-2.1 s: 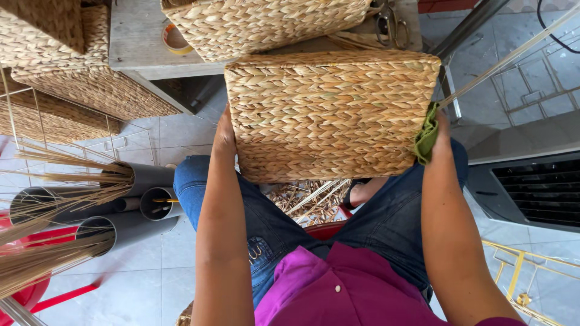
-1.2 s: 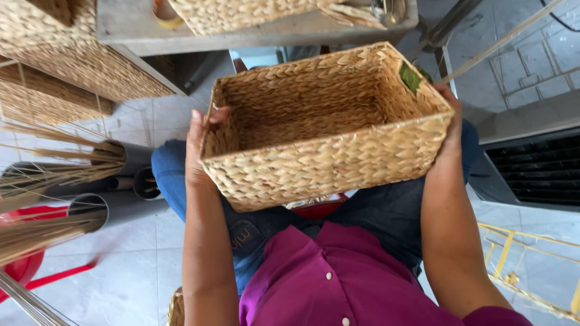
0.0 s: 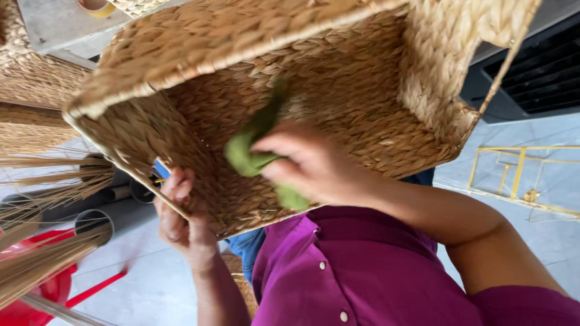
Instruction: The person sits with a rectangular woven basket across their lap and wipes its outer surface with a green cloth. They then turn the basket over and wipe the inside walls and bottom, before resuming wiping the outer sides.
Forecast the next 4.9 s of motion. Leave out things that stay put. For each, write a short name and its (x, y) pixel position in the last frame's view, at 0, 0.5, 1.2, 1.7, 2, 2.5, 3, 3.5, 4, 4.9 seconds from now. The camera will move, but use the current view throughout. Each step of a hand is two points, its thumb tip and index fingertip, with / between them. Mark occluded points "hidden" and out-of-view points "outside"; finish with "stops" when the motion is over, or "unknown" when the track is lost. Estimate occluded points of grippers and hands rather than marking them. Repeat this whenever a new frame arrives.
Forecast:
rectangular woven basket: (295, 104) (305, 103) (317, 88) (318, 96) (310, 94) (322, 92) (327, 81) (337, 81) (337, 71) (340, 80)
green cloth: (258, 152) (323, 137) (261, 155) (323, 126) (250, 165) (342, 118) (295, 142) (330, 114) (365, 97) (352, 99)
left hand: (204, 203)/(190, 184) (216, 202)/(210, 183) (221, 187)/(212, 165) (218, 178)/(193, 156) (214, 180)/(179, 160) (218, 171)/(199, 151) (220, 176)/(169, 164) (223, 162)/(185, 142) (232, 161)/(227, 130) (227, 163)/(190, 143)
right hand: (281, 175)/(272, 156) (330, 141)/(319, 129) (264, 175)/(258, 158) (314, 146)/(314, 134) (262, 183)/(254, 166) (345, 138)/(346, 130) (314, 152)/(297, 147) (316, 137)/(307, 127) (371, 109)/(364, 101) (358, 121)/(358, 112)

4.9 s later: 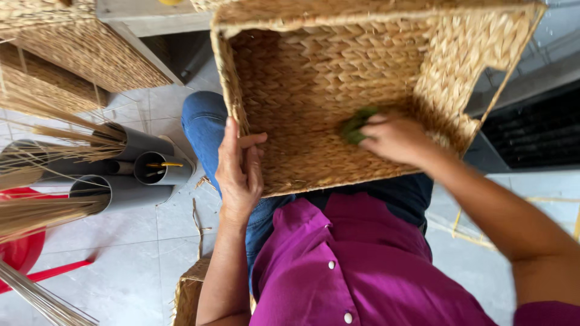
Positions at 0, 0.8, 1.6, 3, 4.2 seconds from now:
rectangular woven basket: (362, 95) (334, 106) (323, 106) (328, 111) (334, 103)
green cloth: (360, 125) (321, 141) (305, 164) (356, 78) (302, 133)
left hand: (250, 148)/(229, 119) (237, 160)/(201, 135) (236, 161)/(201, 137) (243, 156)/(213, 130) (239, 155)/(207, 129)
right hand: (363, 144)/(363, 137) (325, 162)/(322, 150) (309, 198)/(305, 179) (345, 82)/(342, 70) (264, 150)/(256, 139)

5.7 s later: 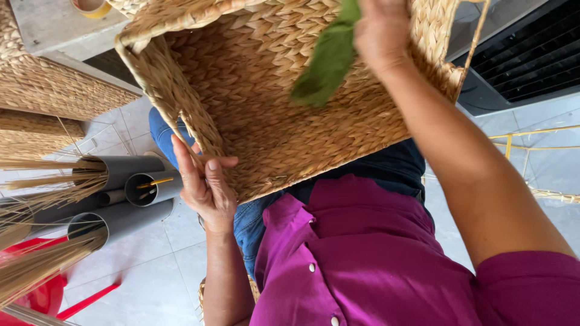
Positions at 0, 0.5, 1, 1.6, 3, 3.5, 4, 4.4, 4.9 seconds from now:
rectangular woven basket: (299, 81) (289, 79) (291, 80) (303, 67) (266, 47) (263, 49) (258, 51) (253, 52) (251, 49)
green cloth: hidden (290, 78) (433, 78) (522, 66) (400, 121) (375, 101) (293, 122) (297, 115) (310, 99)
left hand: (210, 158)/(171, 137) (204, 158)/(165, 138) (206, 160)/(185, 137) (152, 134)/(142, 112) unknown

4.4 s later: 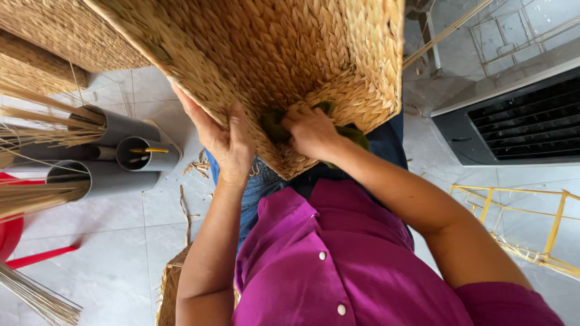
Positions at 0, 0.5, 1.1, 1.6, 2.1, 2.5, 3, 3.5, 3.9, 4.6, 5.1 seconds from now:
rectangular woven basket: (276, 59) (275, 56) (272, 50) (268, 56) (267, 60) (272, 61) (269, 61) (273, 57) (273, 57) (271, 69) (286, 74)
green cloth: (299, 125) (314, 114) (335, 105) (323, 113) (298, 122) (338, 110) (297, 120) (320, 102) (319, 106) (389, 90) (374, 127)
left hand: (237, 107)/(179, 88) (234, 108)/(177, 87) (237, 108)/(179, 87) (231, 113)/(172, 96) (226, 111)/(169, 89) (229, 107)/(169, 82) (222, 109)/(162, 76) (226, 108)/(168, 73) (228, 99)/(162, 76) (274, 163)/(257, 143) (256, 146)/(233, 119)
right hand: (294, 140)/(286, 125) (310, 133)/(296, 113) (335, 112)/(323, 95) (332, 118)/(317, 110) (289, 150)/(279, 141) (338, 106)/(329, 95) (292, 146)/(278, 139) (316, 130)/(312, 124) (326, 115)/(319, 108) (411, 87)/(415, 50) (382, 105)/(390, 68)

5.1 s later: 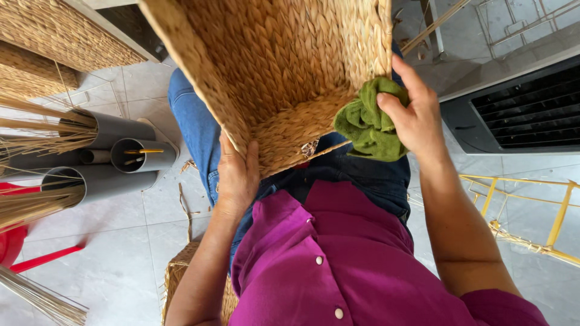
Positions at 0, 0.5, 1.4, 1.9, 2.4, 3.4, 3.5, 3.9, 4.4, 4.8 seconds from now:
rectangular woven basket: (281, 68) (300, 90) (309, 93) (295, 96) (295, 94) (293, 85) (294, 87) (294, 84) (294, 84) (293, 78)
green cloth: (373, 120) (345, 178) (285, 142) (342, 134) (305, 149) (337, 115) (370, 100) (251, 152) (367, 101) (275, 148)
left hand: (253, 142)/(228, 115) (211, 93)/(205, 48) (170, 56)/(186, 26) (169, 87)/(166, 45) (169, 90)/(160, 44) (177, 91)/(134, 49) (178, 91)/(139, 47) (175, 88)/(143, 43) (177, 84)/(145, 47) (179, 96)/(121, 59)
right hand: (382, 97)/(390, 58) (366, 163)/(354, 144) (278, 156)/(266, 144) (327, 129)/(331, 107) (308, 140)/(293, 124) (346, 128)/(326, 105) (377, 114)/(365, 90) (269, 155)/(254, 136) (374, 110)/(359, 94) (275, 161)/(257, 148)

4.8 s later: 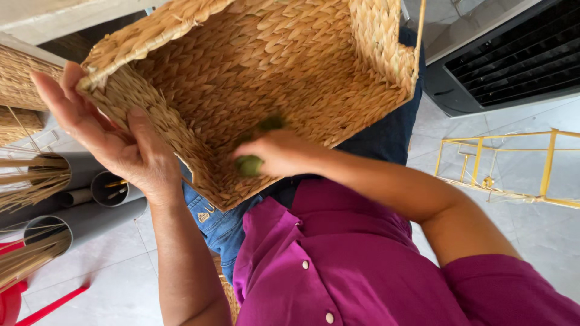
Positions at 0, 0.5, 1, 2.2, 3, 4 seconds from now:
green cloth: (254, 152) (335, 92) (242, 146) (265, 50) (334, 54) (346, 57)
left hand: (141, 121)/(67, 97) (162, 127)/(99, 106) (168, 151)/(105, 109) (183, 160)/(128, 114) (185, 156)/(130, 108) (184, 157)/(127, 114)
right hand: (256, 165)/(236, 155) (347, 96)/(328, 86) (250, 144)/(229, 138) (276, 60)/(262, 52) (348, 74)/(328, 68) (349, 68)/(332, 64)

